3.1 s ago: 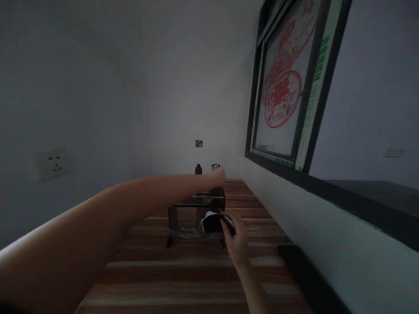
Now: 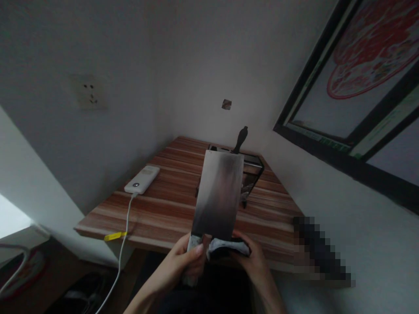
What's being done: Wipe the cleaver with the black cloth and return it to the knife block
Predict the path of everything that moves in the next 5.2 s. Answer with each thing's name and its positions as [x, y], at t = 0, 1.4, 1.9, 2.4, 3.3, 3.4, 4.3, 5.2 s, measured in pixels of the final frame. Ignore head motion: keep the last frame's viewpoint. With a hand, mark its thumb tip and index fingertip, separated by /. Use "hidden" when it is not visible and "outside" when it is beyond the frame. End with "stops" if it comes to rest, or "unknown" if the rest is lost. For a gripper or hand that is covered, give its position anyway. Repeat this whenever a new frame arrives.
steel cleaver: [216, 202] [229, 198] [229, 195] [229, 195] [218, 212] [217, 212] [220, 212] [225, 199]
black cloth: [228, 249] [216, 224] [216, 216] [215, 214] [227, 201] [230, 197] [236, 189] [210, 215]
left hand: [204, 248]/[202, 252] [207, 231]/[203, 237] [208, 234]/[201, 233] [208, 231]/[199, 233] [209, 236]/[204, 236] [209, 236]/[206, 235] [209, 235]/[205, 234] [206, 234]/[197, 236]
right hand: [229, 249]/[231, 232] [219, 246]/[208, 224] [215, 236]/[204, 215] [213, 234]/[201, 215] [213, 233]/[217, 198] [216, 226]/[221, 194] [233, 204]/[226, 186] [207, 237]/[199, 216]

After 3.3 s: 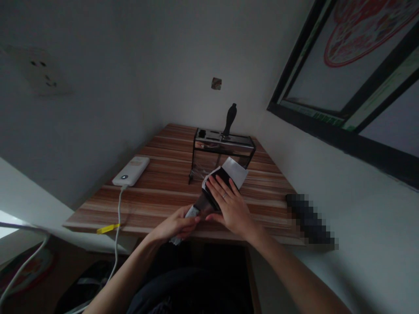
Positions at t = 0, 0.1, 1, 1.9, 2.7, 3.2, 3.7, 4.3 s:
steel cleaver: [210, 196] [210, 196] [212, 196] [217, 183] [214, 196] [210, 196] [217, 184] [222, 178]
black cloth: [218, 185] [221, 180] [226, 172] [201, 200] [231, 166] [223, 177] [200, 202] [211, 194]
right hand: [205, 216]/[206, 183] [208, 210]/[210, 178] [224, 188]/[216, 170] [199, 220]/[189, 202] [227, 181]/[223, 163] [222, 193]/[214, 176] [199, 223]/[189, 205] [209, 213]/[199, 195]

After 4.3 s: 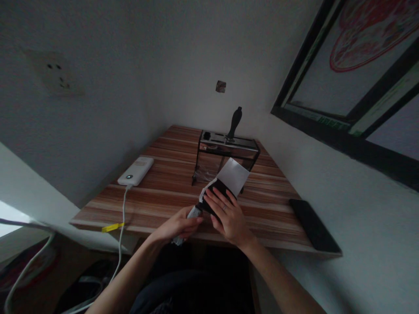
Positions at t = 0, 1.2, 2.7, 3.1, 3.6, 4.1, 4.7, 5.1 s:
steel cleaver: [226, 180] [217, 198] [212, 201] [218, 197] [216, 197] [222, 188] [224, 190] [228, 181]
black cloth: [215, 195] [233, 172] [223, 186] [236, 169] [229, 173] [205, 205] [206, 207] [215, 195]
left hand: [203, 220]/[198, 219] [203, 223]/[199, 221] [205, 223]/[201, 222] [204, 222]/[201, 221] [203, 221]/[198, 220] [200, 226]/[199, 222] [199, 229]/[196, 225] [204, 223]/[199, 222]
right hand: [213, 215]/[203, 197] [230, 190]/[223, 172] [221, 203]/[214, 185] [233, 182]/[227, 166] [226, 188]/[219, 172] [203, 226]/[193, 207] [203, 229]/[194, 210] [213, 212]/[205, 194]

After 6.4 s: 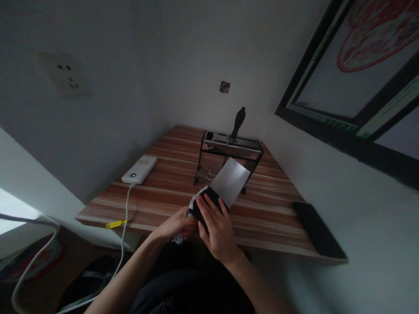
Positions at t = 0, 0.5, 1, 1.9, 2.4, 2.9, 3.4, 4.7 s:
steel cleaver: [221, 187] [222, 186] [224, 180] [228, 181] [219, 196] [214, 198] [221, 188] [220, 197]
black cloth: [204, 202] [204, 204] [210, 194] [216, 193] [235, 168] [227, 178] [205, 204] [240, 167]
right hand: [202, 222]/[198, 200] [202, 225]/[195, 204] [207, 215]/[200, 195] [213, 213]/[206, 193] [230, 182]/[227, 164] [224, 193]/[218, 175] [200, 225]/[193, 204] [236, 181]/[231, 164]

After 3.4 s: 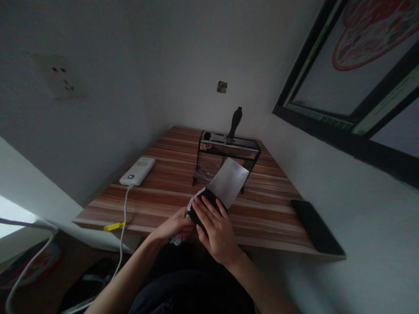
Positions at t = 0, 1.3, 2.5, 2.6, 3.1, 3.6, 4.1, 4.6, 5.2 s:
steel cleaver: [219, 188] [219, 196] [221, 186] [221, 187] [210, 202] [217, 198] [218, 198] [225, 180] [221, 188]
black cloth: [204, 204] [237, 167] [204, 204] [206, 204] [221, 184] [233, 169] [237, 168] [217, 190] [205, 206]
right hand: [199, 225]/[191, 204] [233, 181]/[228, 163] [201, 226]/[192, 206] [203, 225]/[193, 206] [218, 200]/[211, 184] [231, 184]/[225, 168] [234, 182]/[227, 166] [214, 208]/[206, 190] [202, 228]/[193, 208]

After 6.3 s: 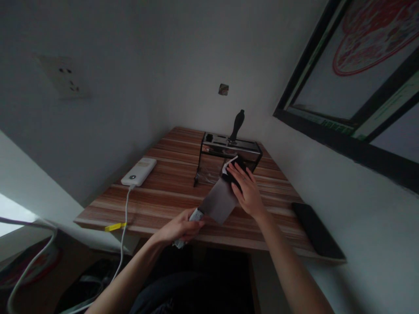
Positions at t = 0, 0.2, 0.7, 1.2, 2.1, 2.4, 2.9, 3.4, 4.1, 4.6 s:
steel cleaver: [219, 199] [218, 198] [212, 202] [222, 191] [219, 201] [221, 200] [222, 195] [225, 195] [236, 206] [233, 205]
black cloth: [236, 171] [235, 169] [223, 186] [206, 208] [239, 174] [246, 170] [272, 188] [239, 222] [236, 235] [237, 238]
left hand: [204, 223]/[199, 222] [204, 224]/[200, 222] [205, 223]/[201, 221] [199, 229]/[197, 226] [205, 228]/[200, 226] [206, 226]/[200, 225] [205, 223]/[200, 222] [198, 213]/[204, 224] [220, 234]/[216, 226] [223, 245]/[216, 247]
right hand: [233, 184]/[226, 168] [233, 181]/[227, 167] [220, 202]/[212, 186] [202, 230]/[195, 208] [236, 189]/[232, 171] [244, 182]/[242, 165] [284, 188]/[284, 183] [249, 221]/[247, 215] [246, 222]/[237, 216] [245, 220]/[236, 215]

